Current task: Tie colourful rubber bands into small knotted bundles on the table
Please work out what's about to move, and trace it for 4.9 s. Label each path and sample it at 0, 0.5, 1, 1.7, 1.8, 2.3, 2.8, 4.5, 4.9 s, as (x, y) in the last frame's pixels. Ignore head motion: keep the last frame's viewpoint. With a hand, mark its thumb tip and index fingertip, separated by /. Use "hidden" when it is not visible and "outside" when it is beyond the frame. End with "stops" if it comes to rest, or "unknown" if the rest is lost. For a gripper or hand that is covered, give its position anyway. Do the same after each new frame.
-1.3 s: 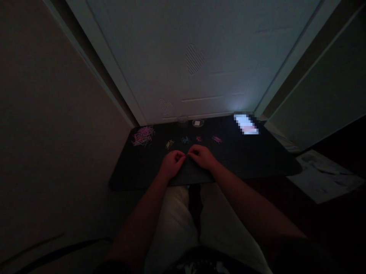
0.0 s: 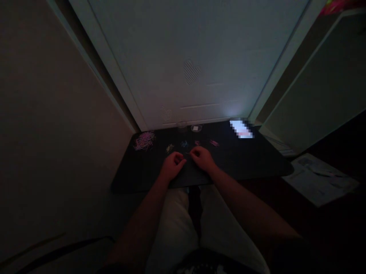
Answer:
purple rubber band: (188, 154) (190, 154) (215, 142) (218, 141) (215, 142) hidden hidden hidden hidden
left hand: (185, 161)/(183, 158) (185, 161)/(185, 161) (185, 161)/(185, 161) (186, 162)/(185, 163) (186, 162)/(185, 163) (186, 163)/(186, 163) (184, 169)/(184, 165) (158, 156)/(156, 151) (165, 158)/(166, 156)
right hand: (191, 154)/(191, 155) (193, 153)/(192, 154) (218, 141)/(218, 143) (223, 140)/(219, 141) (217, 141)/(218, 141) (211, 143)/(216, 143) (206, 161)/(212, 148) unknown

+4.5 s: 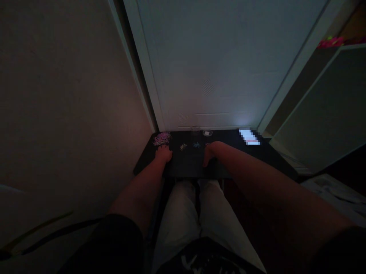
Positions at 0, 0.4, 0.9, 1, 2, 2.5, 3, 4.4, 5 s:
left hand: (172, 152)/(170, 148) (179, 153)/(180, 152) (194, 164)/(192, 162) (194, 166)/(191, 164) (196, 159)/(196, 158) stops

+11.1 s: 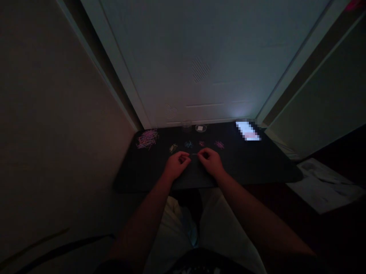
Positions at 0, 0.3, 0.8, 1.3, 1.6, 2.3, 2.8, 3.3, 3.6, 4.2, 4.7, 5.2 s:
purple rubber band: (194, 155) (220, 144) (223, 145) hidden hidden hidden hidden hidden hidden hidden hidden hidden
left hand: (190, 160)/(190, 156) (190, 160)/(189, 158) (190, 161)/(190, 161) (190, 161)/(190, 161) (190, 161)/(190, 161) (169, 160)/(169, 157) (142, 150)/(140, 145) (147, 149)/(145, 146) (154, 148)/(149, 140) (151, 144)/(151, 146) (149, 151)/(150, 156) (156, 153)/(151, 146)
right hand: (200, 155)/(200, 156) (223, 144)/(223, 145) (228, 144)/(225, 144) (218, 144)/(221, 145) (218, 144)/(221, 144) (229, 147)/(226, 151) (210, 163)/(210, 165) stops

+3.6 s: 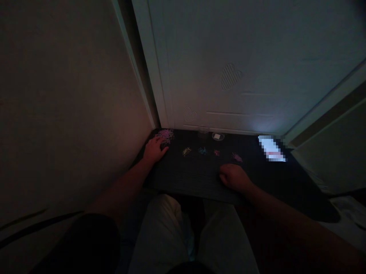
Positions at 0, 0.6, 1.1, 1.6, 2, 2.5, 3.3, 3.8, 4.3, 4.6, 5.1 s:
left hand: (168, 147)/(164, 138) (166, 143)/(165, 144) (162, 149)/(162, 154) (169, 153)/(166, 145) (180, 152)/(177, 141) (170, 147)/(171, 146) (169, 148)/(169, 148) (170, 153)/(169, 151) (167, 156)/(165, 155) (164, 156)/(161, 156) (161, 159)/(156, 162)

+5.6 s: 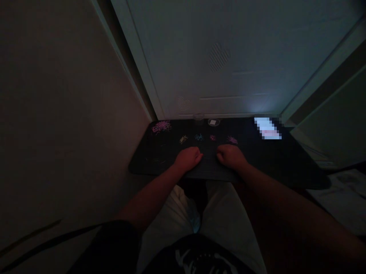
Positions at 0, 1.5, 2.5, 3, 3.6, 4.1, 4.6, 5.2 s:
left hand: (202, 155)/(198, 157) (174, 155)/(170, 146) (164, 157)/(164, 153) (174, 153)/(176, 150) (173, 162)/(171, 150) (174, 157)/(176, 156) (195, 152)/(198, 150) (171, 159)/(175, 150)
right hand: (219, 154)/(219, 156) (219, 154)/(219, 156) (218, 153)/(218, 155) (218, 153)/(218, 155) (218, 153)/(218, 155) (218, 153)/(218, 154) (209, 157)/(206, 150) (206, 154)/(205, 148)

